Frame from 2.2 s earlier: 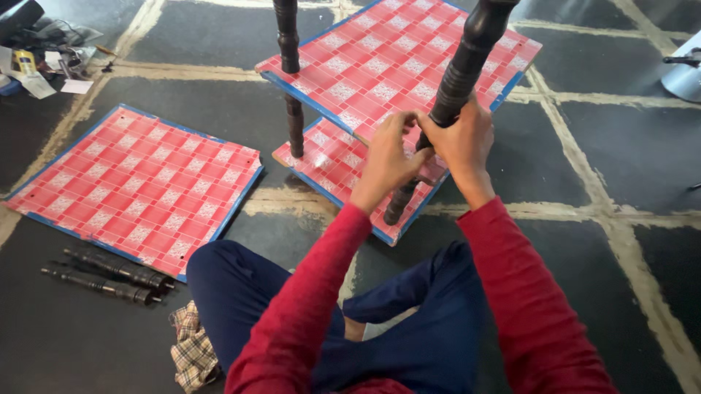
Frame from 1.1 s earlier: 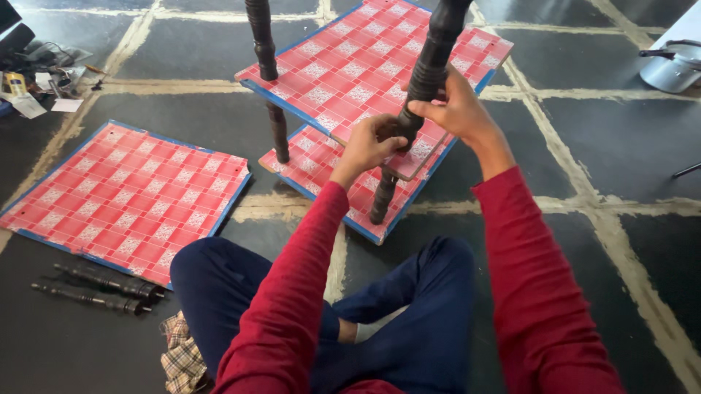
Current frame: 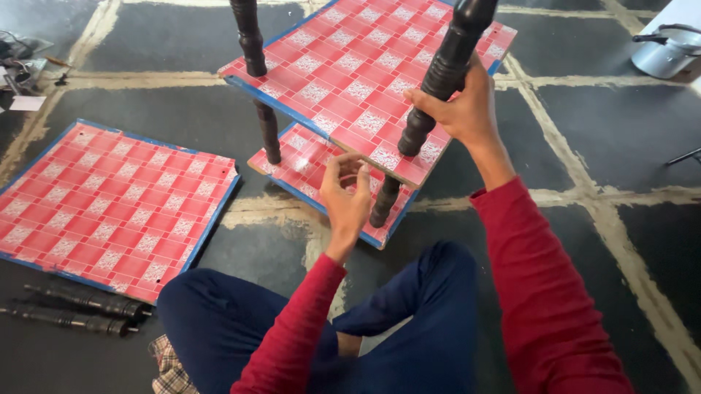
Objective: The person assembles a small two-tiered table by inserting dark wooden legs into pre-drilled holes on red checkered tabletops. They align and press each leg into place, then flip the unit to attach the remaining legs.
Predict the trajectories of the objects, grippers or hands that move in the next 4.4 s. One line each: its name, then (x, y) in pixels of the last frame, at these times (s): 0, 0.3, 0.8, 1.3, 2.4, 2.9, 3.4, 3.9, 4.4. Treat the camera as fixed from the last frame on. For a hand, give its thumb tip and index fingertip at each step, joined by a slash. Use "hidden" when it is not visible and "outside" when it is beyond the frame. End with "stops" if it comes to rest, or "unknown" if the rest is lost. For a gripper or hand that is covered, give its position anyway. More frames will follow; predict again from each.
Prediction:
left hand: (363, 166)/(358, 156) (419, 150)/(408, 119) (418, 150)/(410, 115) (415, 150)/(411, 124) (415, 148)/(407, 121) (420, 154)/(411, 120) (415, 148)/(408, 120) (417, 149)/(408, 119) (392, 147)/(404, 118)
right hand: (407, 95)/(435, 64) (403, 85)/(437, 67) (417, 93)/(442, 49) (424, 92)/(433, 48) (404, 78)/(436, 51) (419, 93)/(436, 52) (435, 98)/(428, 49) (405, 83)/(435, 46) (429, 89)/(447, 49)

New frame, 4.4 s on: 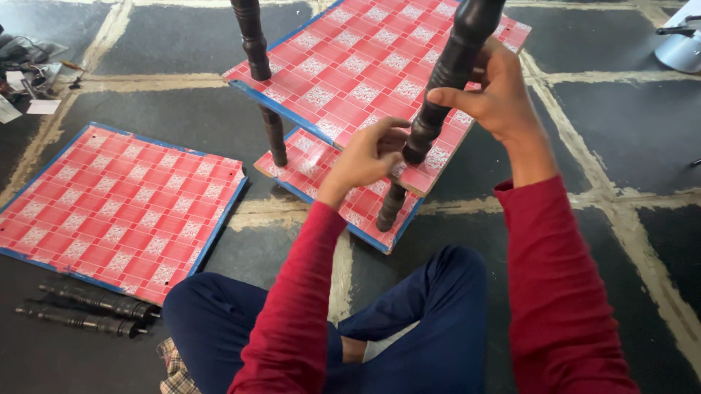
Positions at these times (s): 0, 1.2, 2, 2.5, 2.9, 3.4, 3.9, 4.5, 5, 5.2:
dark turned wooden leg: (449, 77) (448, 76) (444, 79) (444, 75) (446, 72) (451, 63) (450, 60) (449, 62) (448, 66) (450, 68)
left hand: (394, 156)/(407, 125) (385, 154)/(401, 135) (390, 151)/(401, 127) (426, 153)/(421, 132) (421, 153)/(420, 137) (423, 153)/(417, 128) (422, 155)/(419, 125) (419, 156)/(418, 128) stops
right hand: (430, 98)/(449, 56) (417, 86)/(442, 62) (418, 85)/(463, 55) (408, 75)/(462, 54) (430, 97)/(440, 56) (416, 85)/(449, 49) (423, 92)/(460, 51) (431, 95)/(452, 47) stops

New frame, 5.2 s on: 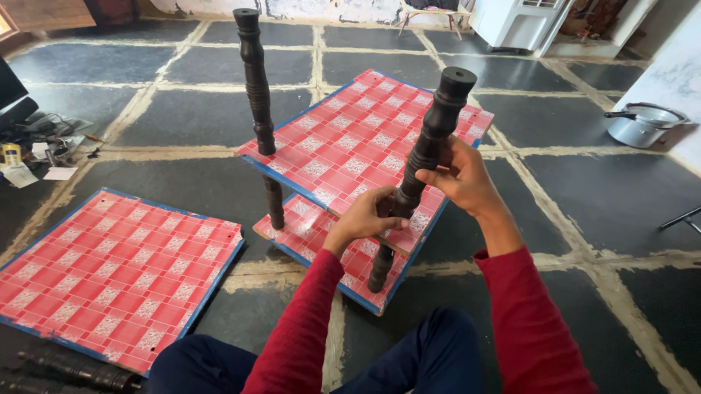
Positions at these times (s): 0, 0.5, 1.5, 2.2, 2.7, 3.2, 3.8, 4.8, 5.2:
right hand: (416, 175)/(420, 146) (397, 167)/(433, 145) (396, 171)/(426, 149) (398, 169)/(433, 148) (411, 181)/(415, 146) (400, 170)/(429, 146) (405, 176)/(432, 150) (398, 173)/(429, 147) (415, 186)/(410, 145)

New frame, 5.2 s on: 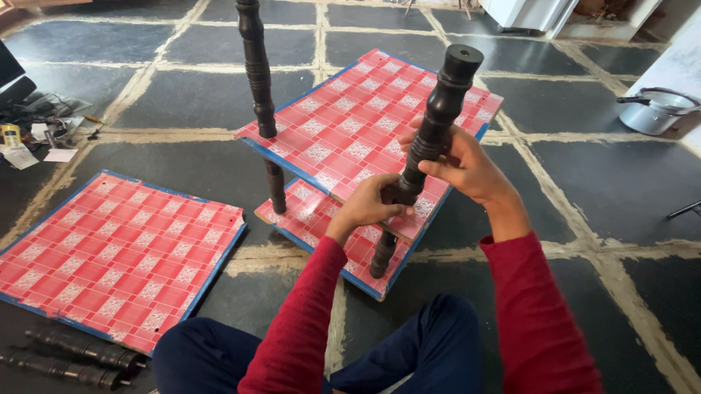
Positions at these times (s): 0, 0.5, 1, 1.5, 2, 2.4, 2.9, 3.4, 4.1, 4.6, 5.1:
right hand: (420, 169)/(415, 126) (409, 163)/(426, 135) (412, 168)/(414, 129) (398, 156)/(429, 138) (412, 168)/(413, 142) (405, 157)/(429, 140) (414, 163)/(418, 137) (411, 155)/(422, 129) (407, 154)/(430, 130) (410, 155)/(428, 128) (424, 163)/(420, 129)

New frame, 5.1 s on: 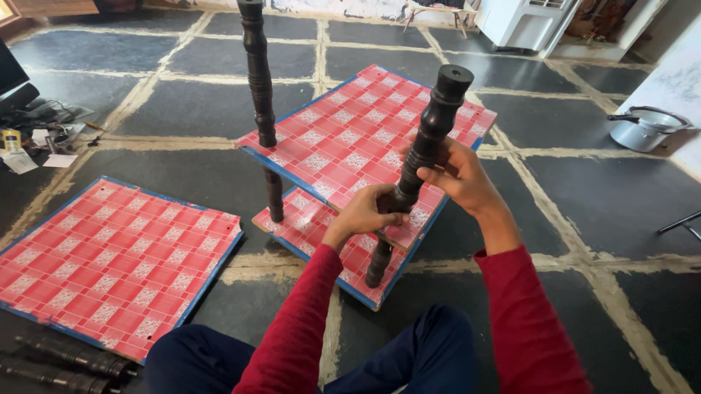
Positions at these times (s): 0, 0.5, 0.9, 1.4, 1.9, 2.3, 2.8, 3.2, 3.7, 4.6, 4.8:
left hand: (406, 220)/(402, 201) (406, 220)/(402, 201) (405, 222)/(402, 204) (404, 222)/(402, 200) (405, 224)/(401, 204) (403, 222)/(400, 202) (405, 222)/(401, 203) (404, 223)/(400, 202) (404, 224)/(400, 205) (381, 201)/(393, 178) (370, 202)/(385, 176)
right hand: (419, 175)/(415, 143) (397, 167)/(430, 147) (411, 178)/(411, 142) (396, 165)/(427, 153) (413, 177)/(421, 148) (403, 169)/(417, 145) (405, 173)/(432, 149) (411, 173)/(415, 145) (401, 175)/(428, 152) (402, 162)/(428, 144) (406, 167)/(424, 139)

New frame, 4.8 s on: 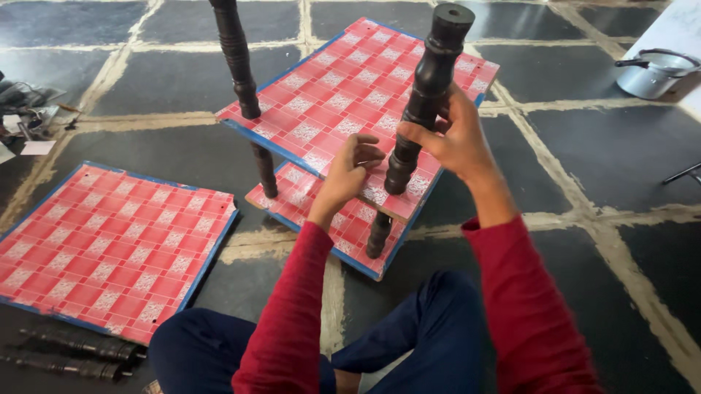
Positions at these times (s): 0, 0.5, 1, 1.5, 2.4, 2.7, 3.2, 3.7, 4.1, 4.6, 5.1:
left hand: (362, 169)/(376, 141) (358, 174)/(378, 155) (359, 172)/(378, 156) (364, 177)/(383, 157) (397, 192)/(403, 167) (404, 197)/(399, 165) (402, 193)/(392, 170) (397, 186)/(400, 154) (405, 192)/(390, 164) stops
right hand: (398, 128)/(416, 95) (402, 125)/(421, 98) (411, 126)/(410, 94) (394, 117)/(428, 96) (446, 62)/(424, 51) (423, 56)/(434, 54) (426, 83)/(420, 44) (429, 92)/(421, 56) (408, 85)/(435, 64) (475, 103)/(444, 91) (407, 167)/(395, 142)

